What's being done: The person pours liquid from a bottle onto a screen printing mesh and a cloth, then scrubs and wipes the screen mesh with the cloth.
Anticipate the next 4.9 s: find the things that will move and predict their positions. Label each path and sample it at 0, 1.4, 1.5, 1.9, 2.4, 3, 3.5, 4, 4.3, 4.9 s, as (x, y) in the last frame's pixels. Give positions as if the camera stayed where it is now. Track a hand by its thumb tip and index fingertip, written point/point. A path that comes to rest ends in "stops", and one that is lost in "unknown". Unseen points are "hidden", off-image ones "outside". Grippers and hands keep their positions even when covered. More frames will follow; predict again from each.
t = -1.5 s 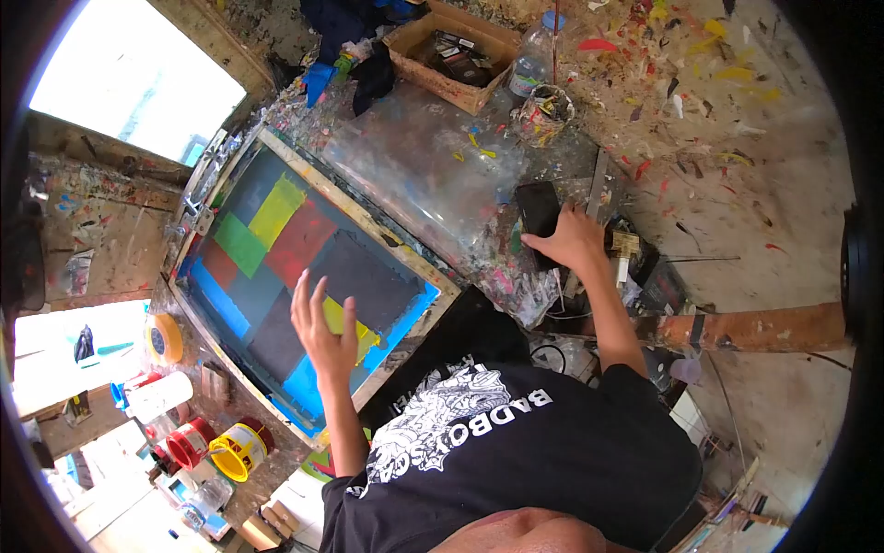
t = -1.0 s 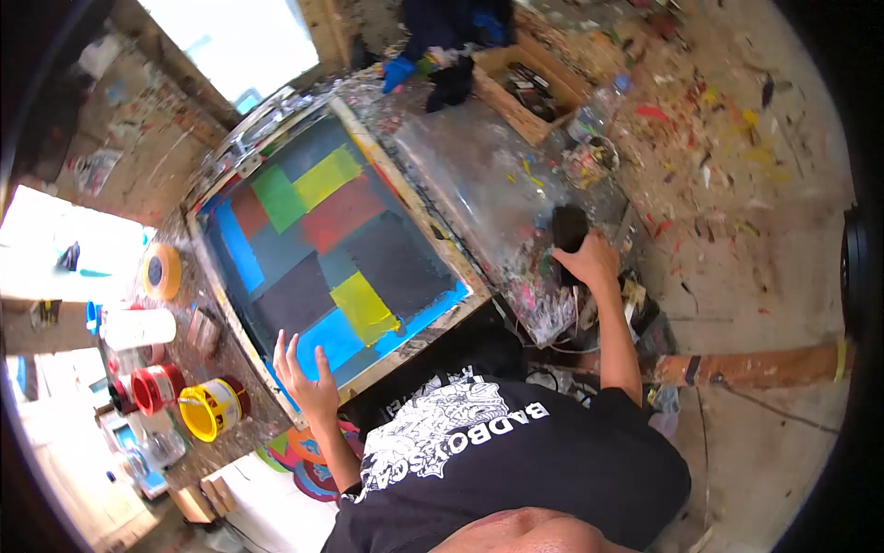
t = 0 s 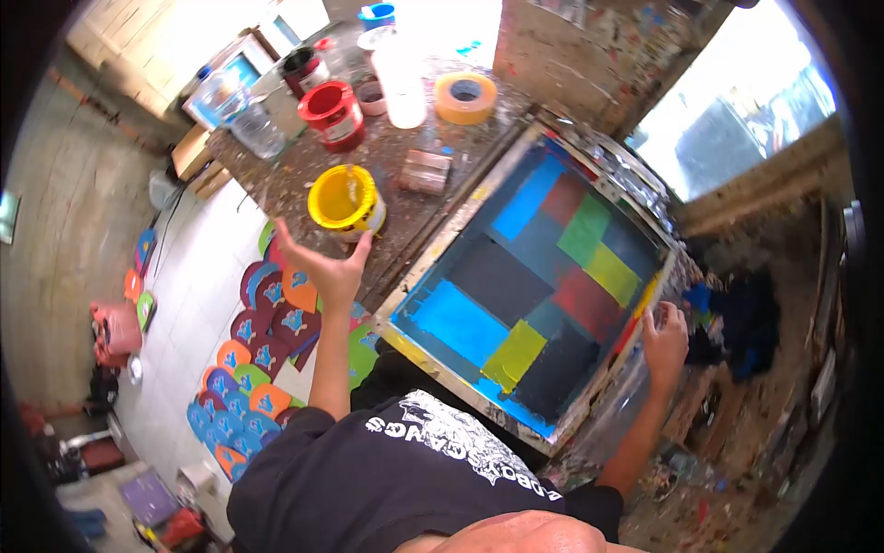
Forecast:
white plastic squeeze bottle: (401, 80) (401, 80) (401, 80) (401, 80) (398, 71) (438, 142) (486, 218) (486, 222) (482, 229) (503, 317)
small wooden squeegee: (424, 171) (405, 158) (381, 147) (391, 142) hidden hidden (387, 156) stops
left hand: (361, 233)/(282, 227) (418, 180)/(405, 148) (396, 166)/(377, 139) (401, 142)/(377, 116) (418, 76)/(374, 62) (451, 168)/(412, 108) (472, 235)/(506, 186) (472, 239)/(514, 201) (468, 244)/(509, 206) (482, 332)/(540, 309)
right hand: (651, 309)/(665, 307) (603, 405)/(613, 401) (606, 405)/(615, 403) (620, 405)/(629, 402) (638, 387)/(646, 387) (618, 193)/(607, 195) (664, 245)/(656, 228) (648, 404)/(648, 392) (646, 402)/(646, 391) (630, 415)/(630, 404)

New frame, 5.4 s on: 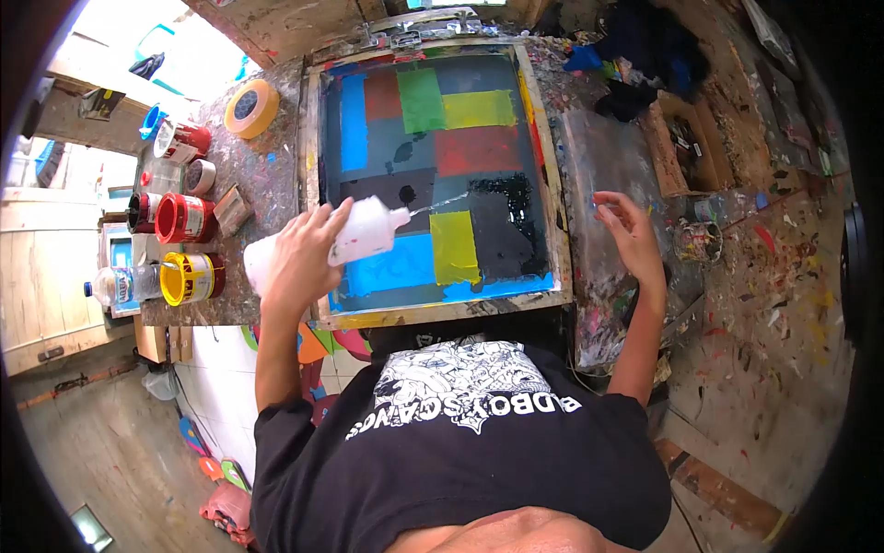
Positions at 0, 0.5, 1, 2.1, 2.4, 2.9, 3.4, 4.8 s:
white plastic squeeze bottle: (329, 242) (263, 208) (324, 228) (230, 156) (228, 145) stops
small blue cloth: (583, 59) (583, 59) (583, 59) (583, 59) (582, 58) (595, 42) (498, 145) (370, 198)
left hand: (333, 261)/(349, 200) (269, 224)/(258, 174) (331, 247)/(343, 190) (253, 158)/(204, 144) (247, 141)/(204, 139) (238, 153)/(197, 166) (401, 327)/(387, 306) (401, 333)/(387, 313)
right hand: (602, 208)/(595, 197) (596, 200)/(590, 189) (615, 210)/(609, 202) (610, 95)/(618, 83) (579, 58)/(602, 55) (600, 42)/(603, 37) (514, 165)/(498, 153) (407, 201)/(374, 206)

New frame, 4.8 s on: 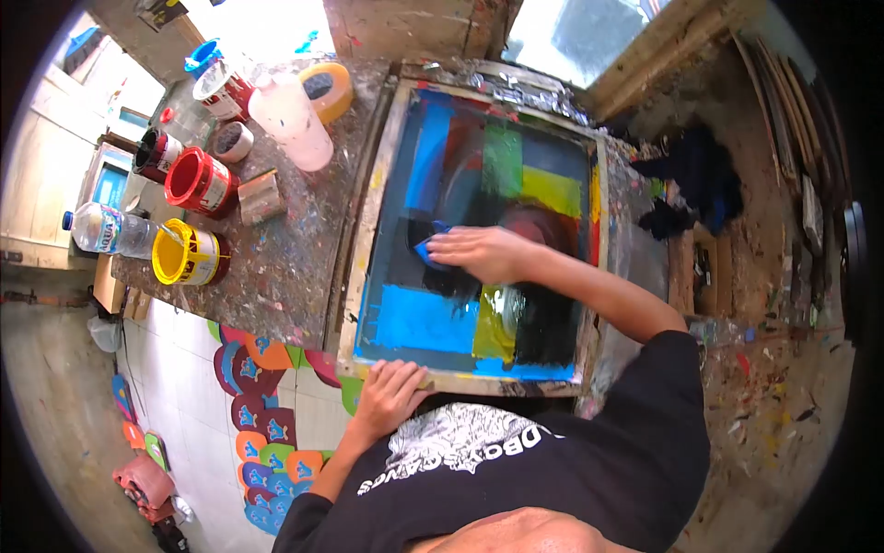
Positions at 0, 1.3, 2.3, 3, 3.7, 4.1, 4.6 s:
small blue cloth: (431, 246) (455, 290) (511, 305) (456, 197) (432, 170) (402, 279) (412, 340)
right hand: (467, 261)/(433, 256) (488, 302)/(461, 299) (525, 323)/(509, 311) (440, 248)/(448, 202) (433, 206)/(428, 175) (429, 302)/(409, 283) (443, 344)/(419, 332)

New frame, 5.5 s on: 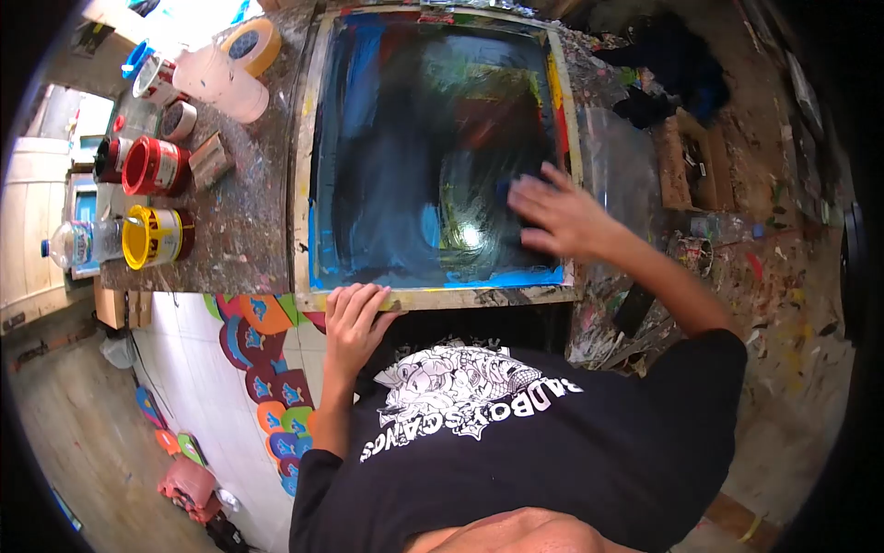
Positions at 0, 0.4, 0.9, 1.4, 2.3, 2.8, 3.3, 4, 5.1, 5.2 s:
white plastic squeeze bottle: (222, 84) (222, 84) (222, 84) (222, 84) (222, 84) (222, 84) (219, 84) (357, 174) (223, 190) (225, 156)
small blue cloth: (511, 191) (469, 207) (484, 137) (505, 86) (527, 94) (480, 161) (526, 168) (583, 198) stops
right hand: (520, 237)/(509, 201) (483, 238)/(464, 210) (485, 185)/(475, 161) (495, 113)/(500, 91) (530, 114)/(528, 116) (499, 164)/(489, 143) (534, 186)/(528, 164) (589, 211)/(591, 189) (584, 208)/(581, 186) (586, 207)/(583, 186)

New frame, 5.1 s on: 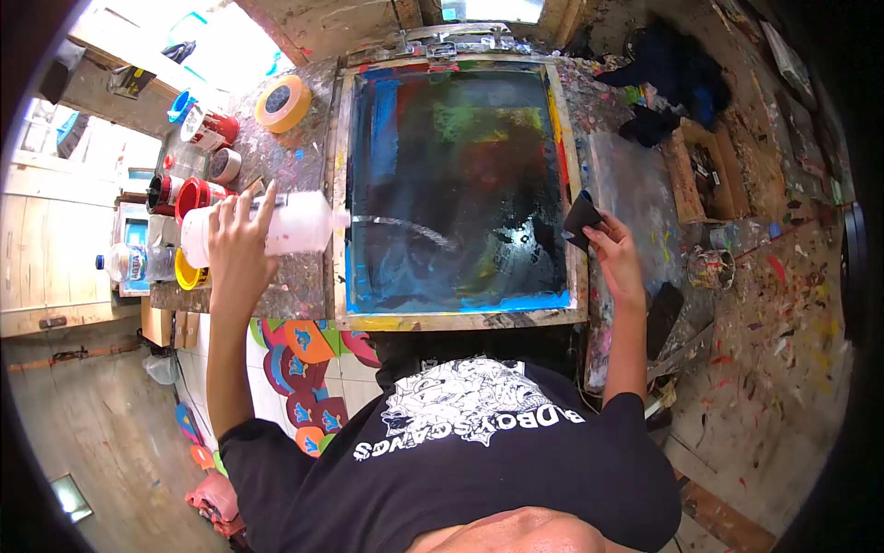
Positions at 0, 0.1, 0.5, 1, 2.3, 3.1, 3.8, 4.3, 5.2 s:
white plastic squeeze bottle: (265, 228) (266, 201) (283, 189) (244, 131) (251, 135) stops
small blue cloth: (580, 220) (582, 222) (580, 211) (532, 176) (394, 268) (461, 148) (440, 146) (370, 104) (370, 156)
left hand: (259, 244)/(270, 179) (261, 217)/(266, 155) (285, 208)/(275, 154) (272, 129)/(238, 126) (409, 338)/(397, 314) stops
right hand: (587, 234)/(584, 213) (589, 233)/(587, 213) (582, 215)/(579, 198) (541, 183)/(538, 168) (429, 250)/(404, 253) (486, 177)/(464, 164) (452, 163)/(451, 144) (387, 123)/(369, 113) (395, 188)/(383, 187)

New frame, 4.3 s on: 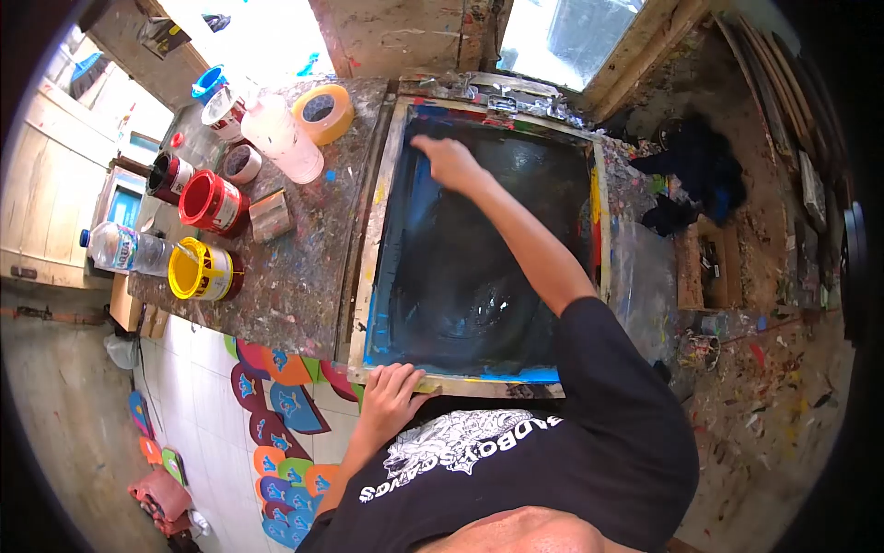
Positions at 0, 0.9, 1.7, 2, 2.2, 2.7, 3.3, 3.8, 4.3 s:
small blue cloth: (418, 141) (414, 200) (499, 250) (474, 290) (412, 326) (404, 263) (520, 356) (545, 312) (569, 292)
right hand: (432, 166)/(416, 151) (433, 240)/(421, 235) (518, 280)/(497, 280) (486, 306)/(466, 302) (442, 316)/(421, 315) (405, 295)/(399, 283) (539, 374)/(528, 374) (563, 336)/(554, 335) (577, 319)/(571, 316)

